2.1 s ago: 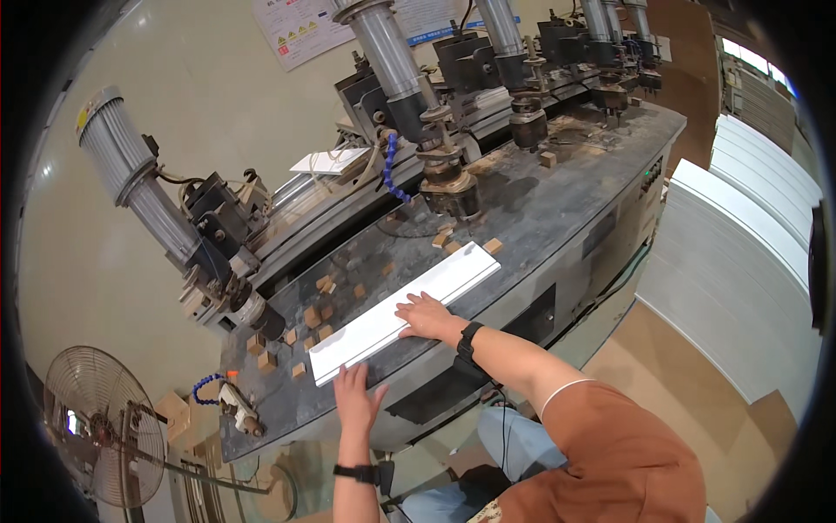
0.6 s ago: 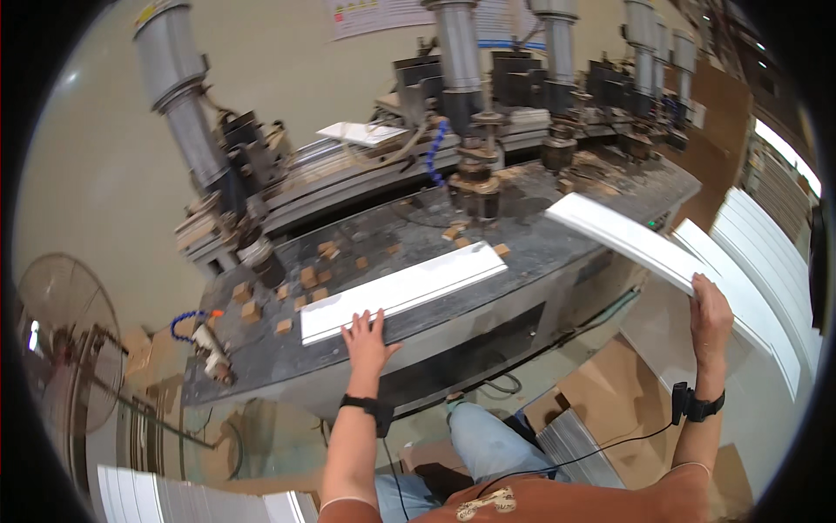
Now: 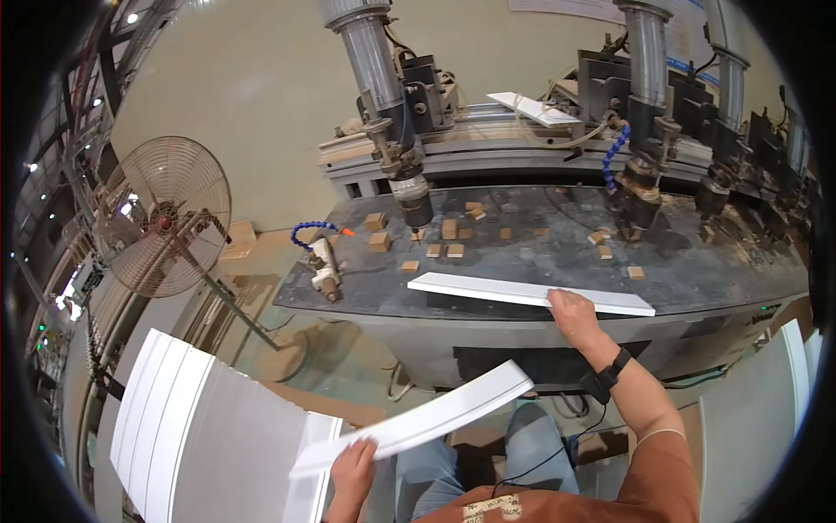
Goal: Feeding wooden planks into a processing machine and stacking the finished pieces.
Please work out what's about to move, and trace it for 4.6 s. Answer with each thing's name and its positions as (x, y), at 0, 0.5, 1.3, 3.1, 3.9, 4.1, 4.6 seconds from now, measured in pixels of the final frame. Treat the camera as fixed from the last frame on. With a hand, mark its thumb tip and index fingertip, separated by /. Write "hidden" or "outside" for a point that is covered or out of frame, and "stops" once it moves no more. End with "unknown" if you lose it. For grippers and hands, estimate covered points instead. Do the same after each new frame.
white grooved plank: (415, 425) (317, 496) (326, 499) (325, 471) stops
white grooved plank: (529, 293) (512, 273) (514, 270) (486, 310) (540, 275) stops
left hand: (369, 456)/(373, 444) outside/(297, 520) (316, 507)/(295, 498) unknown
right hand: (551, 308)/(555, 298) (535, 294)/(534, 275) (537, 289)/(535, 272) (581, 320)/(611, 226) (518, 297)/(519, 282) (520, 299)/(517, 281) (727, 384)/(754, 355)

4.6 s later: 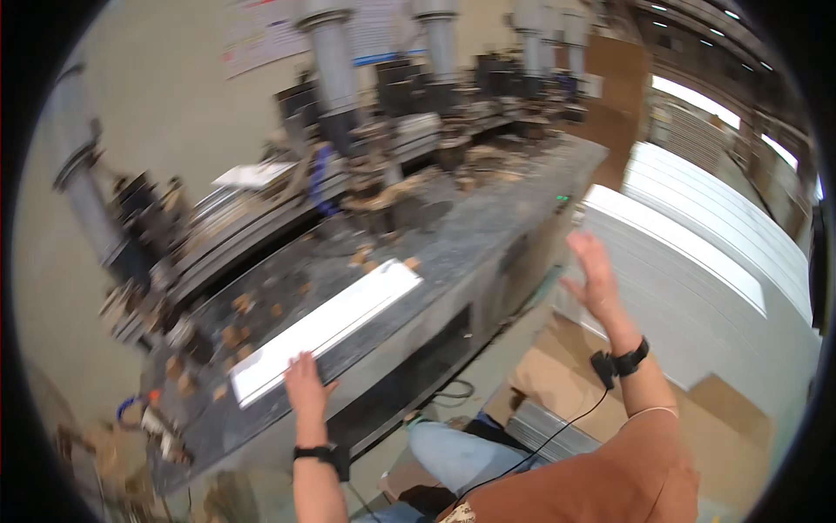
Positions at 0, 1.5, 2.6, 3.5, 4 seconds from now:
white grooved plank: (327, 328) (336, 489) outside outside outside
white grooved plank: (679, 238) (326, 355) (292, 356) (316, 335) (316, 333)
left hand: (335, 386)/(305, 354) outside/(326, 508) outside (323, 390)/(293, 364) (337, 394)/(301, 358)
right hand: (562, 281)/(569, 241) (358, 344)/(344, 340) (327, 347)/(313, 331) (323, 359)/(315, 336) (493, 295)/(487, 256)

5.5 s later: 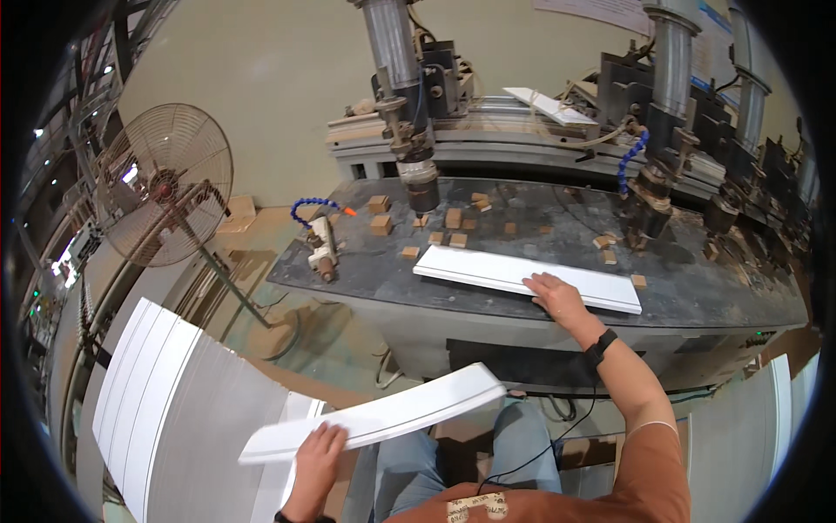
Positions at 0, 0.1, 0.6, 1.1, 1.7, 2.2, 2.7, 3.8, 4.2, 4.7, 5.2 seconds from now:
white grooved plank: (376, 417) (338, 439) (286, 477) (299, 439) hidden hidden (312, 412) (312, 412) hidden hidden hidden
white grooved plank: (528, 277) (527, 269) (496, 275) (532, 268) (558, 269) (556, 269) (545, 267) (321, 439) (270, 471) (282, 475) (361, 410)
white grooved plank: (781, 412) (781, 412) (781, 412) (781, 412) (781, 412) hidden (737, 333) (529, 277) (523, 264) (522, 264) (522, 271)
left hand: (338, 449)/(344, 432) (308, 474)/(309, 458) (281, 510)/(274, 493) (339, 420)/(327, 398) (508, 293)/(510, 273) (512, 292)/(514, 271) (515, 292)/(515, 271) (283, 492)/(280, 478) (264, 520)/(259, 506) (297, 518)/(269, 497) (449, 326)/(449, 304)
right hand: (538, 298)/(529, 283) (535, 295)/(527, 279) (531, 287)/(525, 272) (521, 292)/(519, 274) unknown

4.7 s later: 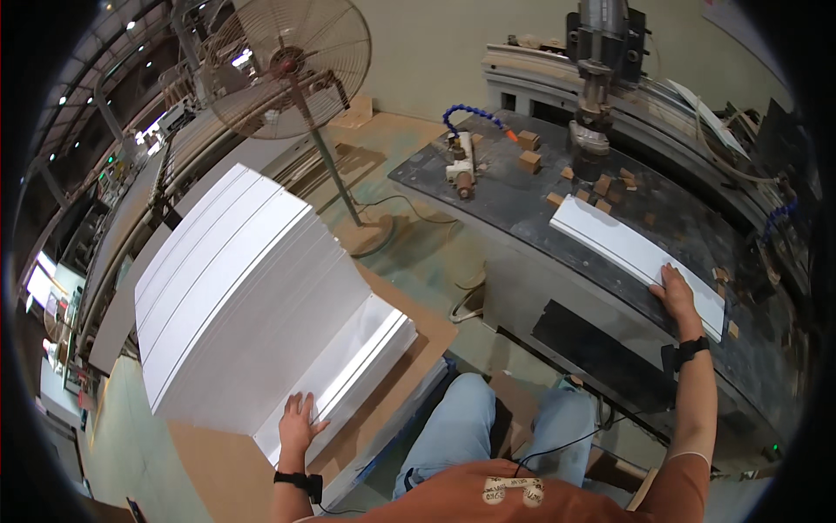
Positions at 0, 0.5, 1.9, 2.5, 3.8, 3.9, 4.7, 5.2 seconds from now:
white grooved plank: (345, 386) (563, 364) (563, 364) (563, 364) hidden hidden hidden hidden
white grooved plank: (645, 259) (661, 267) (659, 276) (603, 297) (341, 381) (343, 380) hidden hidden
white grooved plank: hidden hidden hidden (691, 292) (643, 260) (648, 260) (657, 272) (670, 277)
left hand: (327, 426)/(308, 397) (571, 289)/(579, 268) (635, 281)/(643, 259) (574, 310)/(590, 291) (324, 420)/(302, 395) (322, 418)/(301, 394) (617, 274)/(623, 253) (630, 281)/(635, 259)
right hand: (652, 290)/(664, 267) (672, 324)/(693, 295) unknown

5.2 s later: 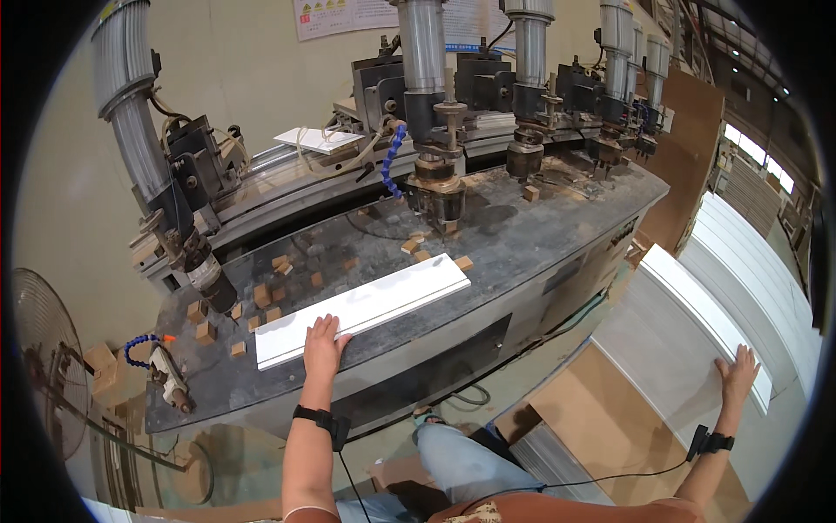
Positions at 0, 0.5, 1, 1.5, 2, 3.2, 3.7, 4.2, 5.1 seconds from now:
white grooved plank: (364, 307) (346, 314) (325, 333) (277, 505) outside outside stops
white grooved plank: (713, 314) (706, 322) (484, 286) (354, 322) (342, 310) (346, 312) (361, 309) (362, 308) (352, 323)
white grooved plank: hidden hidden (704, 322) (704, 322) (704, 322) (704, 322) (704, 322) (704, 322) (467, 315)
left hand: (349, 337)/(336, 319) (350, 335)/(336, 318) (353, 339)/(338, 323) outside/(285, 516) outside (290, 459)/(265, 441) (359, 371)/(331, 328) (358, 369)/(329, 326) (353, 369)/(337, 349)
right hand: (723, 364)/(745, 345) (723, 360)/(730, 347) (564, 283)/(565, 272) (390, 318)/(389, 308) (379, 319)/(369, 300) (354, 332)/(358, 312) (391, 326)/(386, 303) (687, 329)/(713, 297) (541, 296)/(531, 287)

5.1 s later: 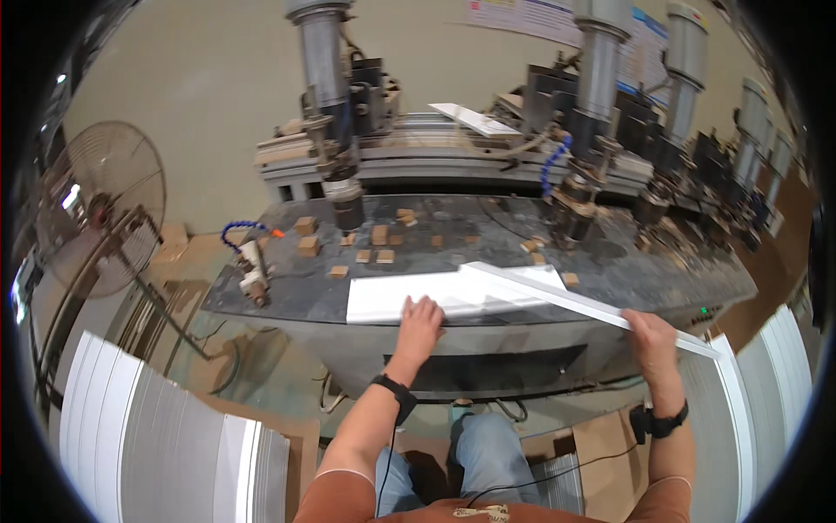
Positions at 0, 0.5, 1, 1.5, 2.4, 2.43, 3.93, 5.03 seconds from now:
white grooved plank: (455, 293) (324, 438) (235, 510) (245, 512) hidden hidden hidden hidden
white grooved plank: (590, 306) (444, 290) (425, 287) (430, 290) (492, 281) (492, 280) (460, 279) (233, 501)
white grooved plank: (739, 418) (739, 418) (739, 418) (739, 418) (739, 418) (739, 418) (658, 351) (428, 279)
left hand: (438, 333)/(433, 309) (284, 477)/(285, 462) outside outside (438, 338)/(425, 292) (439, 337)/(426, 291) (440, 329)/(433, 291) outside
right hand: (631, 329)/(626, 316) (483, 305)/(470, 291) (473, 295)/(463, 279) (467, 297)/(457, 280) (457, 304)/(460, 283) (458, 303)/(461, 283) (682, 386)/(679, 371) (457, 297)/(453, 281)

